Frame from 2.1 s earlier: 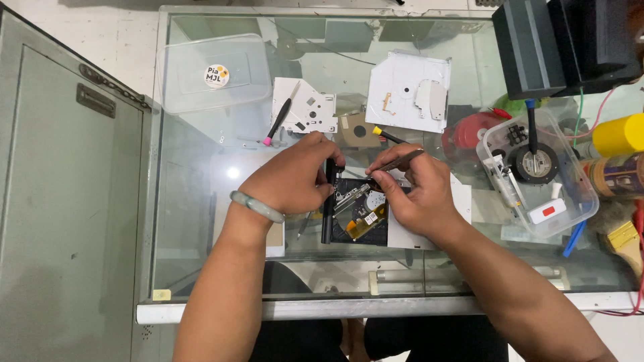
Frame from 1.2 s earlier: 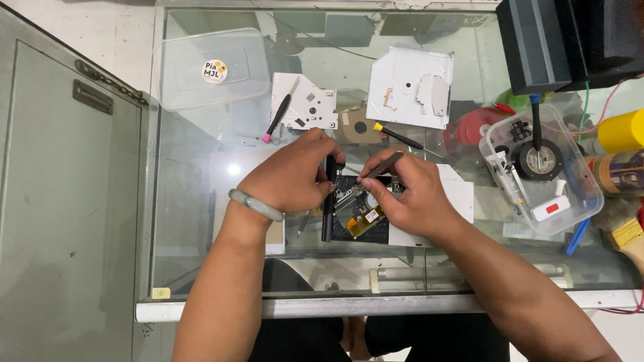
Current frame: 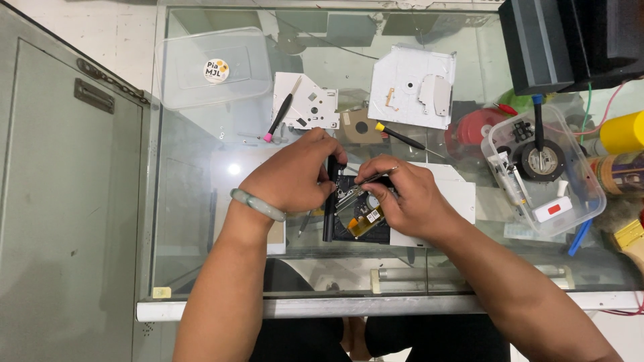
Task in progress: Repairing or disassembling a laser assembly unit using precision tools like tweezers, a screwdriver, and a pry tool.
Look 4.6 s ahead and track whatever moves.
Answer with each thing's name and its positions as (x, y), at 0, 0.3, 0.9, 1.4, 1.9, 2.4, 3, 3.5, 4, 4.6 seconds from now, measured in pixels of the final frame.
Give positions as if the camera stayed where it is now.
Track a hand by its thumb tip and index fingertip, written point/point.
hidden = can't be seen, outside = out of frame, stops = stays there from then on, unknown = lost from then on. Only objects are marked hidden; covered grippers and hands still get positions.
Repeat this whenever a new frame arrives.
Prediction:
right hand: (365, 183)/(366, 175) (365, 184)/(365, 176) (364, 181)/(366, 176) (360, 181)/(361, 178) (358, 179)/(359, 176) (365, 178)/(367, 168) (364, 184)/(360, 162) (363, 184)/(357, 164) (362, 182)/(359, 165) (357, 181)/(355, 170)

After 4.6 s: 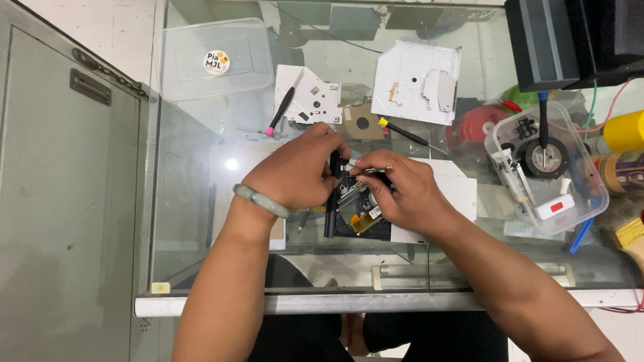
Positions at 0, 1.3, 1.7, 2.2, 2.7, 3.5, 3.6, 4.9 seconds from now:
metal tweezers: (368, 172) (371, 169) (377, 175) (375, 163) (382, 159) (394, 157) (401, 154) (393, 153)
right hand: (360, 177)/(359, 166) (362, 175)/(360, 168) (361, 183)/(362, 167) (361, 175)/(366, 159) (362, 170)/(367, 157) (370, 168)/(380, 155) (377, 167)/(388, 153) (373, 168)/(381, 150)

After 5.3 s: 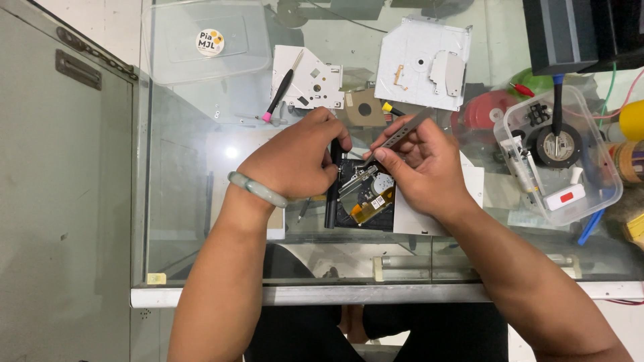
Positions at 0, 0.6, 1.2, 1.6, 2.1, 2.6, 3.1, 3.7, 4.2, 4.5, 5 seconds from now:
metal tweezers: (394, 139) (392, 138) (393, 139) (403, 136) (402, 138) (395, 143) (395, 142) (421, 122) (417, 120) (409, 121) (407, 121)
small metal bracket: hidden hidden hidden hidden hidden hidden hidden (373, 140) (363, 132) stops
right hand: (377, 156)/(386, 134) (376, 155)/(385, 133) (374, 159)/(384, 136) (381, 154)/(394, 131) (379, 156)/(393, 135) (374, 162)/(382, 141) (374, 160)/(384, 140) (393, 133)/(409, 119) (394, 127)/(408, 117) (392, 128)/(402, 119) (388, 127)/(397, 118)

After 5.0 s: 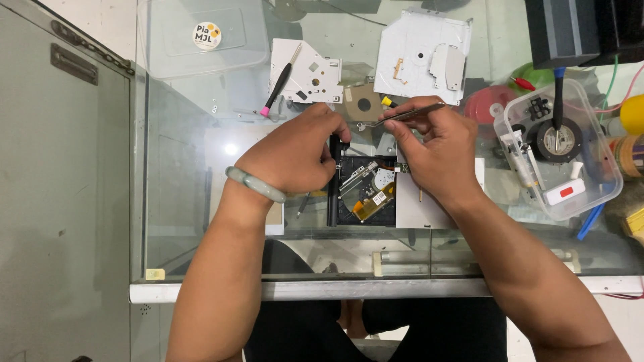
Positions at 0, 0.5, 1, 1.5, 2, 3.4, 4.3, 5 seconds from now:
metal tweezers: (406, 115) (468, 80) (496, 66) (436, 111) (425, 139) (381, 166) (380, 167) (468, 97)
small metal bracket: (360, 126) (406, 88) (417, 84) stops
left hand: (328, 163)/(342, 144) (327, 161)/(344, 147) (326, 163)/(345, 148) (331, 161)/(343, 143) (349, 151)/(347, 138) (324, 136)/(340, 133) stops
right hand: (388, 121)/(396, 112) (441, 83)/(461, 76) (470, 69)/(495, 61) (410, 114)/(426, 106) (396, 151)/(404, 139) (364, 175)/(369, 168) (362, 171)/(364, 167) (447, 103)/(458, 93)

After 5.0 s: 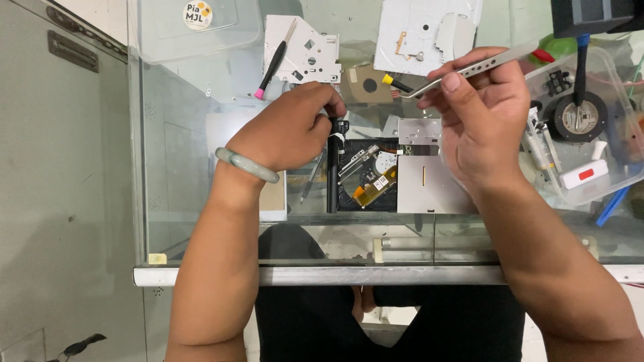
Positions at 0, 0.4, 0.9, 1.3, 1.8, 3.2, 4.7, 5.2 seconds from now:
metal tweezers: (473, 69) (429, 99) (458, 81) (454, 82) (441, 87) (359, 112) (335, 104) (335, 104)
black screwdriver with yellow cap: (404, 87) (404, 87) (404, 87) (404, 87) (404, 87) (404, 87) (452, 102) (419, 107)
black optical drive tray with laser assembly: (363, 175) (363, 175) (363, 175) (363, 175) (339, 172) (350, 172) stops
left hand: (319, 118)/(338, 119) (319, 116)/(338, 119) (326, 98)/(355, 108) (338, 144)/(344, 120) (303, 137)/(319, 119) (278, 216)/(289, 206) (307, 132)/(351, 130) (358, 189)/(327, 181)
right hand: (449, 77)/(463, 66) (405, 118)/(421, 95) (431, 75)/(446, 77) (449, 72)/(429, 69) (435, 69)/(412, 80) (378, 115)/(374, 107) (447, 91)/(457, 88) (410, 104)/(410, 106)

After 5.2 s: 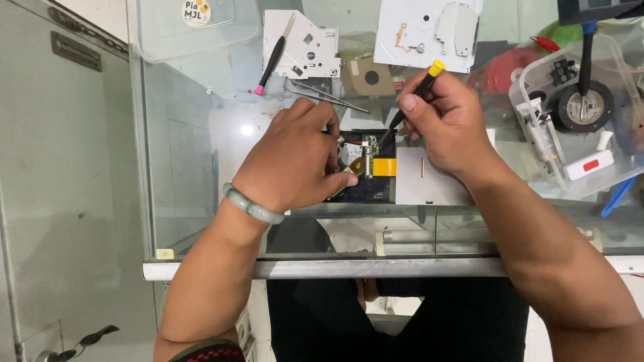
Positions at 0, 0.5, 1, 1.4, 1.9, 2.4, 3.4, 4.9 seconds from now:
metal tweezers: (327, 98) (327, 98) (327, 98) (327, 98) (327, 98) (327, 98) (401, 135) (376, 128)
black screwdriver with yellow cap: (411, 101) (402, 109) (402, 110) (397, 114) (402, 108) (393, 105) (393, 88) (393, 88)
left hand: (355, 183)/(324, 176) (357, 178)/(335, 181) (349, 182)/(347, 160) (344, 187)/(335, 159) (356, 162)/(347, 147) (309, 109)/(315, 87) (389, 135)/(384, 128) (341, 131)/(349, 130)
right hand: (405, 97)/(406, 99) (386, 117)/(390, 123) (384, 117)/(388, 123) (386, 114)/(390, 121) (390, 113)/(391, 111) (409, 117)/(381, 104) (381, 146)/(380, 116) (371, 142)/(359, 90)

